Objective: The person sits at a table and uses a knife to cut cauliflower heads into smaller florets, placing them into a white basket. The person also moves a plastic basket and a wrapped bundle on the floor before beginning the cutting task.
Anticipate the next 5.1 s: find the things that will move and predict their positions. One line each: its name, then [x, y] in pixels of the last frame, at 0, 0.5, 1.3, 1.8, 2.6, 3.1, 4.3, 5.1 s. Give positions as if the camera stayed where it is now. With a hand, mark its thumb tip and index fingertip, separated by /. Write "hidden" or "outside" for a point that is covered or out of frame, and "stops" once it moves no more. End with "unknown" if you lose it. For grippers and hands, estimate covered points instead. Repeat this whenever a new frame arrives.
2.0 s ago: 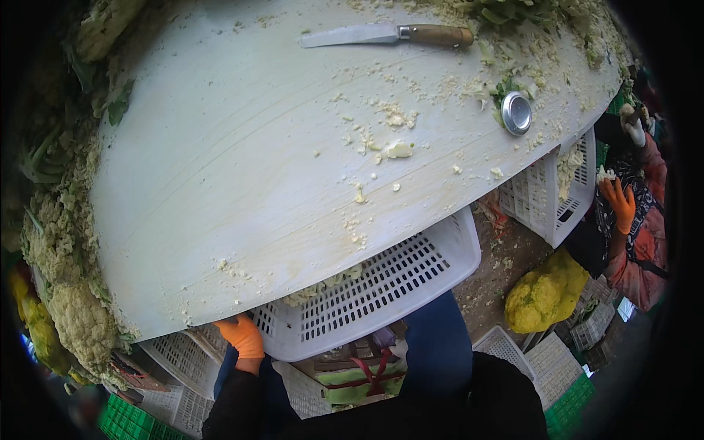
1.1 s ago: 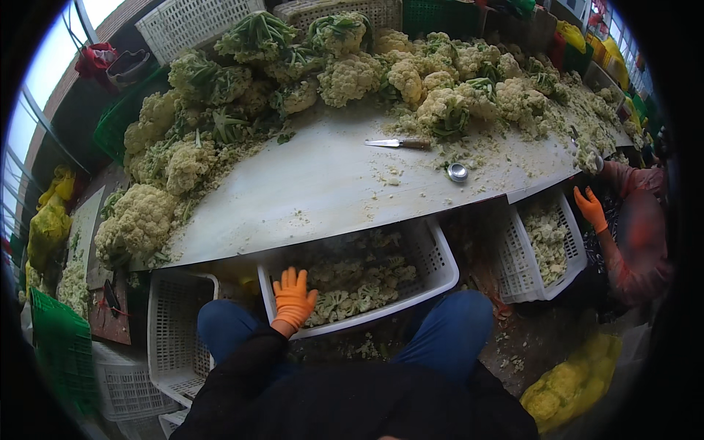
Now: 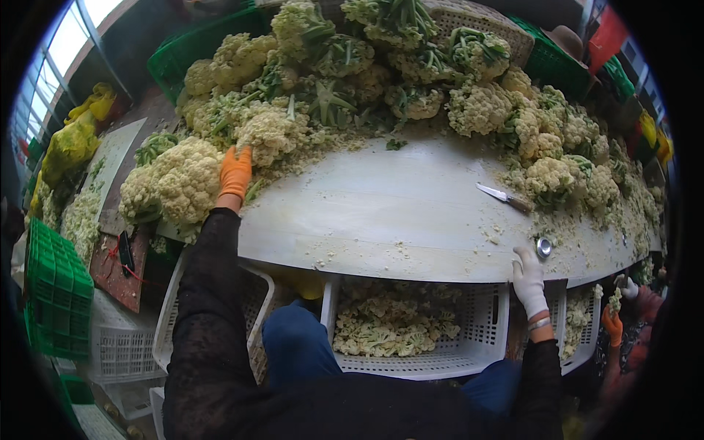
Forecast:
wooden-handled knife: [505, 198] [502, 204] [323, 130] [428, 145] [501, 221] [497, 237] stops
round metal scraper: [543, 247] [543, 247] [543, 247] [543, 247] [543, 247] [535, 244] [390, 149] [404, 131]
cauliflower head with green stalks: [269, 132] [265, 140] [294, 159] [377, 169] [400, 170] [354, 156] [333, 166] [351, 172]
left hand: [241, 151]/[228, 150] [232, 122]/[234, 142] [252, 138]/[255, 141] [357, 144]/[340, 115] [419, 205]/[403, 160] [341, 129]/[340, 132] [311, 141]/[314, 148] [311, 159]/[313, 156]
right hand: [513, 262]/[512, 249] [512, 218]/[511, 205] [319, 138]/[325, 137] [414, 159]/[410, 161] [483, 227]/[491, 219] [530, 241]/[538, 238] [378, 146]/[380, 153] [379, 126]/[384, 135]

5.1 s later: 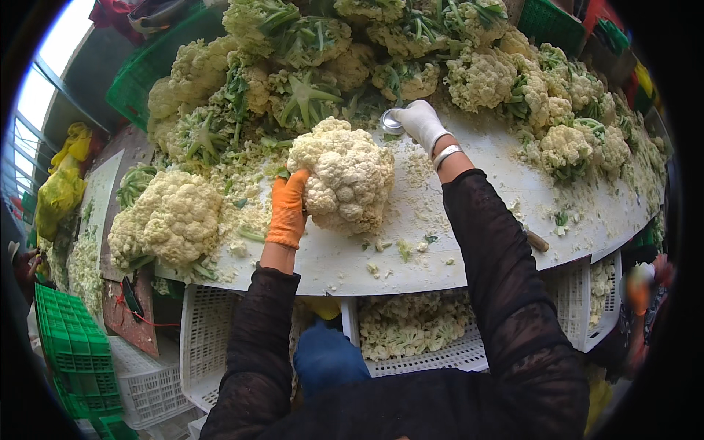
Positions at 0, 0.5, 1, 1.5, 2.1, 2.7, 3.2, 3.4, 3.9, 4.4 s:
round metal scraper: [393, 122] [328, 194] [359, 200] [402, 193] [394, 152] [354, 137] [380, 136] [397, 151] [344, 166] [410, 174]
cauliflower head with green stalks: [341, 176] [341, 192] [342, 186] [343, 188] [334, 192] [333, 197] [338, 195] [345, 190] [329, 197] [345, 181]
left hand: [293, 174]/[295, 168] [307, 179]/[302, 170] [315, 177]/[303, 167] [307, 191]/[297, 180] [313, 177]/[303, 160] [317, 185]/[311, 167] [316, 186]/[310, 168] [310, 188]/[304, 170] [309, 173]/[304, 159] [319, 150]/[311, 145]
right hand: [363, 118]/[370, 128] [331, 167]/[343, 161] [363, 185]/[376, 185] [395, 182]/[406, 183] [384, 143]/[385, 149] [359, 128]/[365, 135] [368, 130]/[373, 143] [364, 143]/[372, 154] [349, 151]/[351, 157] [397, 163]/[403, 171]

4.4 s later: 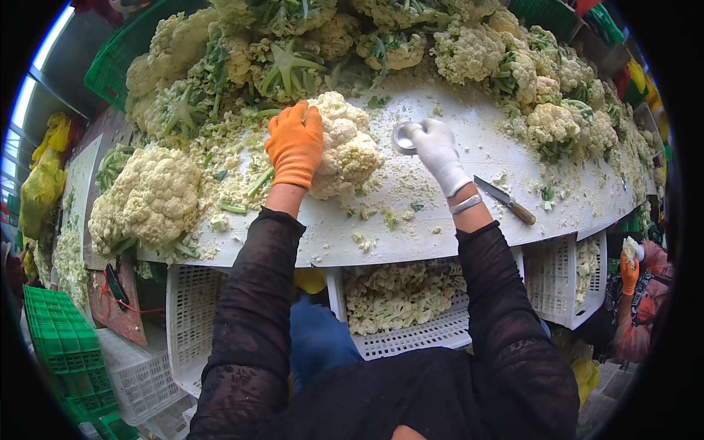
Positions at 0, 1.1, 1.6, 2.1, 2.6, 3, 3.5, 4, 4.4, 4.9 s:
round metal scraper: [407, 137] [381, 163] [422, 159] [393, 139] [419, 140] [442, 146] [428, 135] [378, 130] [413, 136] [371, 128]
cauliflower head with green stalks: [336, 145] [340, 139] [347, 137] [338, 137] [342, 135] [351, 133] [352, 138] [357, 137] stops
left hand: [310, 113]/[302, 108] [323, 118]/[300, 113] [326, 104]/[302, 106] [320, 106]/[299, 108] [324, 107]/[304, 108] [328, 110]/[310, 111] [309, 113]/[303, 111] [317, 125]/[312, 119] [320, 123]/[314, 117] [323, 125]/[316, 118]
right hand: [391, 128]/[397, 138] [386, 148]/[375, 160] [415, 144]/[413, 154] [400, 127]/[400, 132] [411, 134]/[411, 137] [428, 142]/[430, 141] [415, 125]/[413, 129] [379, 116]/[387, 117] [403, 124]/[410, 128] [383, 115]/[392, 121]

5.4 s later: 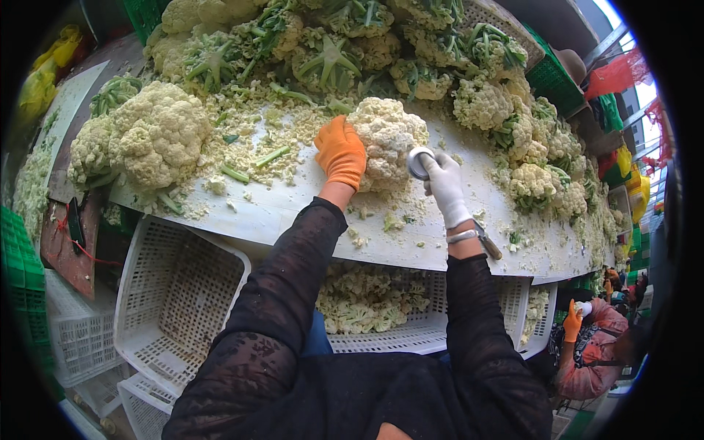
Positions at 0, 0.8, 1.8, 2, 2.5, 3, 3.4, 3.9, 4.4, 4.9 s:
wooden-handled knife: [485, 239] [485, 239] [468, 175] [492, 191] [487, 210] [472, 196] [470, 195] [459, 188] [464, 187] hidden
round metal scraper: [421, 163] [497, 229] stops
cauliflower head with green stalks: [382, 143] [391, 149] [416, 172] [420, 174] [421, 173] [423, 175] stops
left hand: [346, 125]/[339, 118] [334, 126]/[347, 138] [415, 171]/[394, 145] [406, 170]/[396, 149] [411, 177]/[404, 158] [414, 176]/[407, 157] [415, 177]/[410, 159] [417, 180]/[411, 161] [423, 182]/[414, 163] [425, 182]/[418, 166]
right hand: [424, 156]/[424, 160] [477, 243]/[481, 233] [447, 182]/[444, 173] [467, 194]/[464, 188] [468, 215]/[467, 216] [457, 201]/[455, 199] [454, 201]/[455, 200] [450, 188]/[455, 195] [458, 201]/[457, 198] [455, 187]/[453, 180]

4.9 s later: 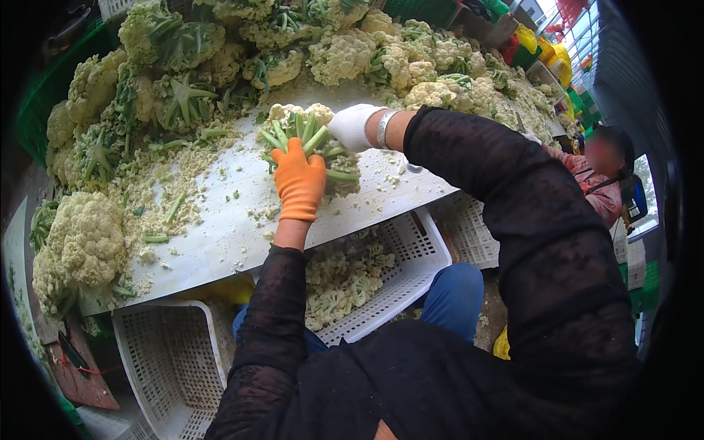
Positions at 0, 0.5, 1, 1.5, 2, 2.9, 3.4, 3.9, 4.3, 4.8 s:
wooden-handled knife: hidden hidden hidden [335, 118] [319, 198] [332, 188] [345, 185] [311, 167] [293, 162] [284, 152]
cauliflower head with green stalks: [310, 147] [309, 150] [311, 153] [266, 169] [280, 184] [292, 178] [283, 175] [282, 172] [278, 171] [275, 165]
left hand: [312, 156]/[299, 146] [307, 163]/[293, 153] [295, 170]/[286, 153] [256, 192]/[241, 177] [253, 194]/[260, 193] [287, 195]/[279, 191] [270, 190]/[262, 183] [268, 182]/[258, 178] [267, 181]/[253, 180] [260, 176]/[250, 174]
right hand: [347, 145]/[343, 140] [331, 152]/[328, 142] [352, 137]/[347, 135] [342, 142]/[347, 138] [327, 216]/[335, 210] [333, 203]/[337, 199] [357, 197]/[361, 192] [339, 164]/[334, 160] [321, 167]/[316, 160] [303, 150]/[301, 147]

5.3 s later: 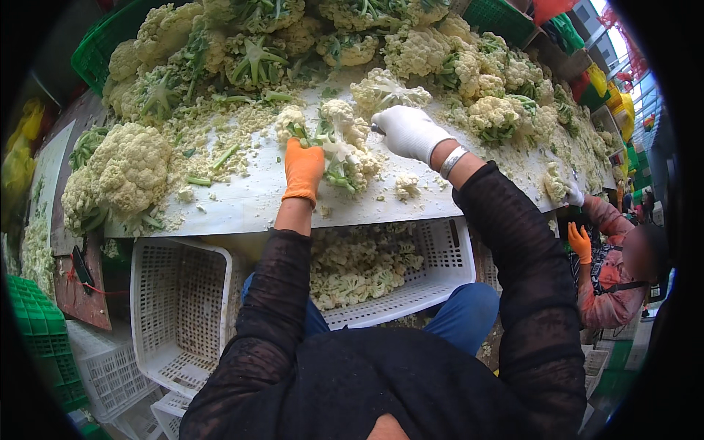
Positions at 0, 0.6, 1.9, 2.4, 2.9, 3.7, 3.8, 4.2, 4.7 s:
wooden-handled knife: [375, 128] [365, 144] [358, 160] [354, 149] [342, 147] [350, 164] [348, 168] [346, 170] [340, 176]
cauliflower head with green stalks: [332, 146] [329, 150] [316, 148] [316, 148] [313, 150] [303, 151] [304, 151] [317, 157] [311, 158]
left hand: [317, 147]/[307, 139] [314, 154]/[298, 138] [296, 151]/[286, 136] [298, 150]/[291, 141] [297, 151]/[285, 143] [289, 156]/[274, 147] [290, 157]/[273, 149] [298, 163]/[290, 154] [295, 163]/[287, 156]
right hand: [391, 134]/[382, 132] [385, 158]/[382, 155] [368, 180]/[372, 175] [365, 172]/[369, 179] [355, 167]/[355, 177] [351, 187]/[354, 195] [348, 196]/[349, 204] [345, 190]/[342, 194] [347, 189]/[346, 185]

